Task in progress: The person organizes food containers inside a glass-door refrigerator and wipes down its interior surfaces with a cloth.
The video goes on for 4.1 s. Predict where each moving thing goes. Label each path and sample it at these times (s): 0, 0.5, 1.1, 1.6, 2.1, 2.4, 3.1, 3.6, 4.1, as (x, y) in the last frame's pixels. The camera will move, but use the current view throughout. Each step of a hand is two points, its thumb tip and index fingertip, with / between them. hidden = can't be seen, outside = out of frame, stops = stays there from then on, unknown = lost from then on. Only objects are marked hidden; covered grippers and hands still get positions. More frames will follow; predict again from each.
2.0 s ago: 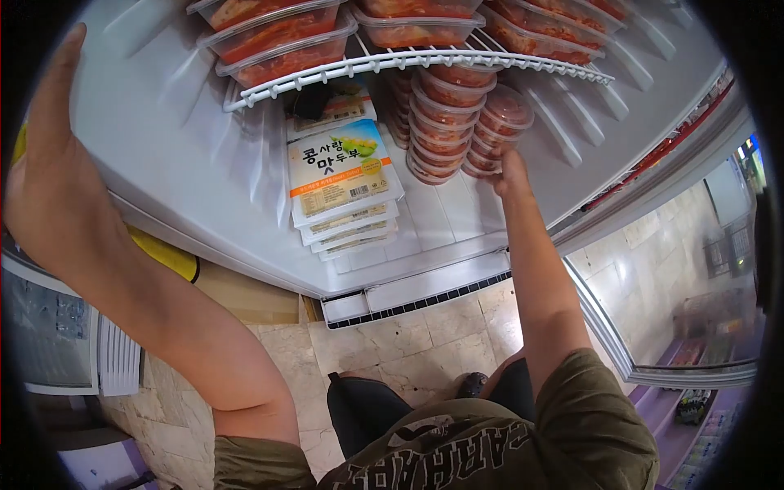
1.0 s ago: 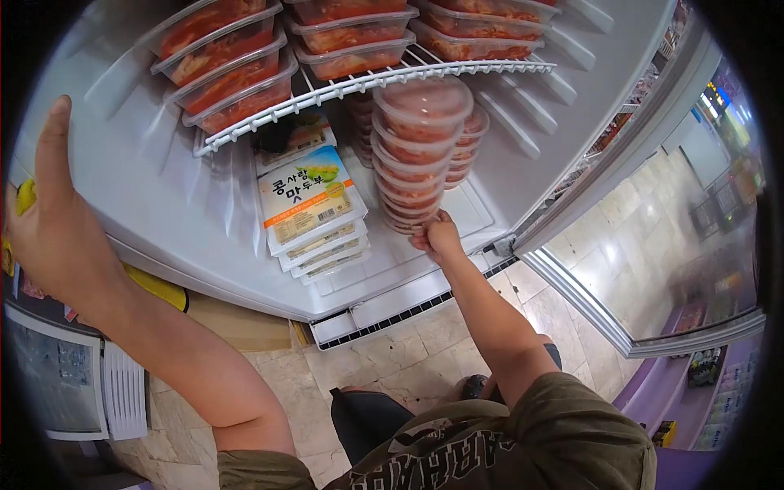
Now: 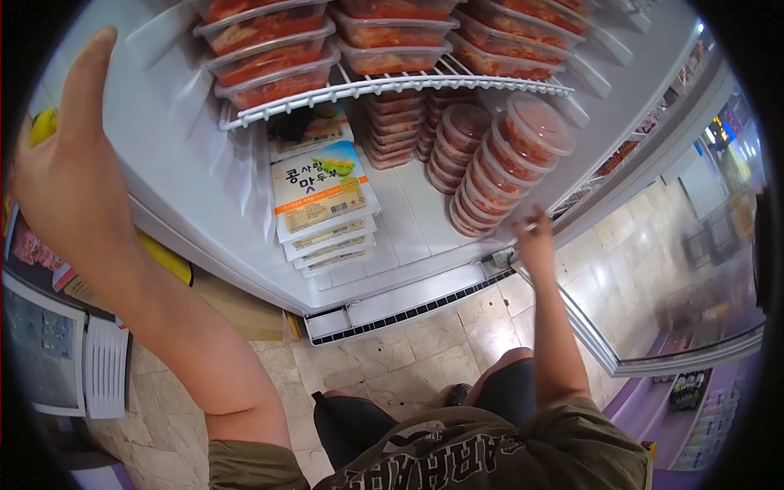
yellow cloth: (43, 126) (53, 117) (54, 117) (53, 115) (51, 130) (40, 142) (43, 138) (53, 129) hidden
round kimchi tub: (538, 129) (532, 125) (428, 111) (457, 106) (457, 121) stops
round kimchi tub: (522, 153) (522, 153) (522, 153) (522, 153) (515, 146) (514, 139) (479, 105) hidden hidden
right hand: (515, 222)/(534, 207) (546, 136)/(552, 123) (421, 131)/(422, 118) (449, 117)/(452, 104) (514, 172)/(531, 136) (512, 154)/(532, 128) (489, 129)/(507, 106) (467, 132)/(481, 65) (453, 142)/(477, 65)

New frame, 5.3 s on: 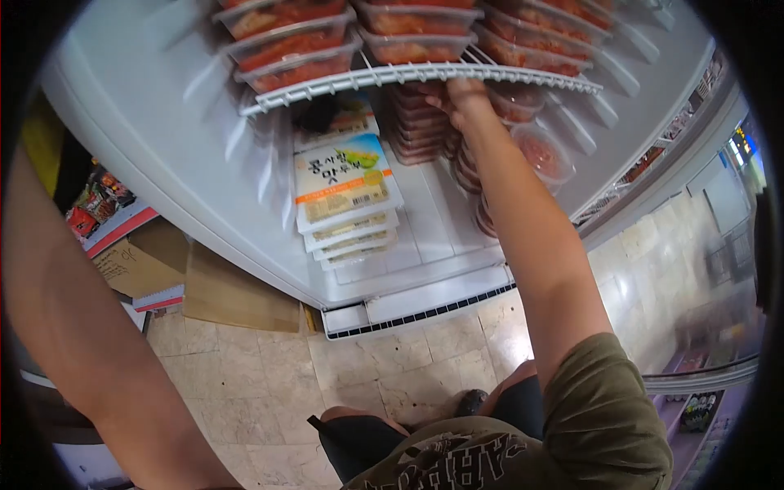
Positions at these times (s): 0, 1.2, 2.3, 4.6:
pair of rectangular kimchi containers: (429, 91) (477, 108) hidden hidden
right hand: (442, 58)/(435, 55) (496, 124)/(490, 121) outside unknown

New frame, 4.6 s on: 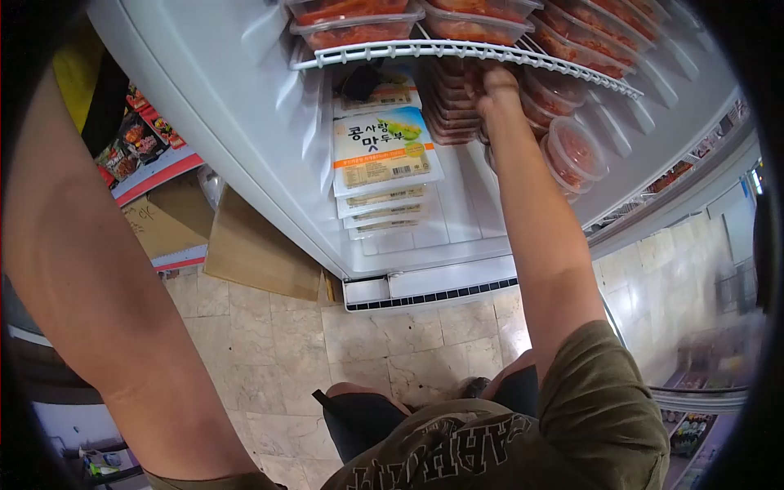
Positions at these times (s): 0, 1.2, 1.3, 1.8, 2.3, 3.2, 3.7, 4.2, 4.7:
pair of rectangular kimchi containers: hidden (494, 89) (504, 107) hidden hidden outside stops
single rectangular kimchi container: hidden hidden hidden hidden hidden hidden (460, 96) (505, 134) (715, 78)

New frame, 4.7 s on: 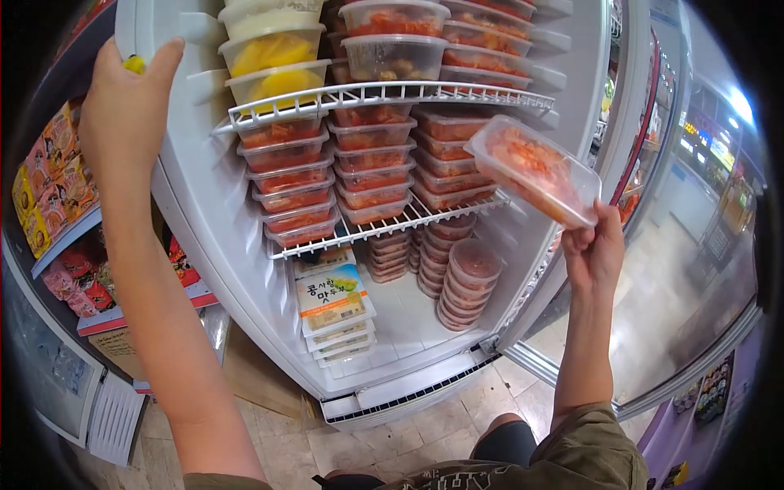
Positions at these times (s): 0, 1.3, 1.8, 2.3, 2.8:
single rectangular kimchi container: (534, 170) (477, 110) (472, 111) (482, 113) (463, 108)
right hand: (601, 201)/(598, 220) (504, 114)/(529, 120) (501, 116)/(534, 116) (513, 121)/(523, 117) (479, 110)/(515, 112)

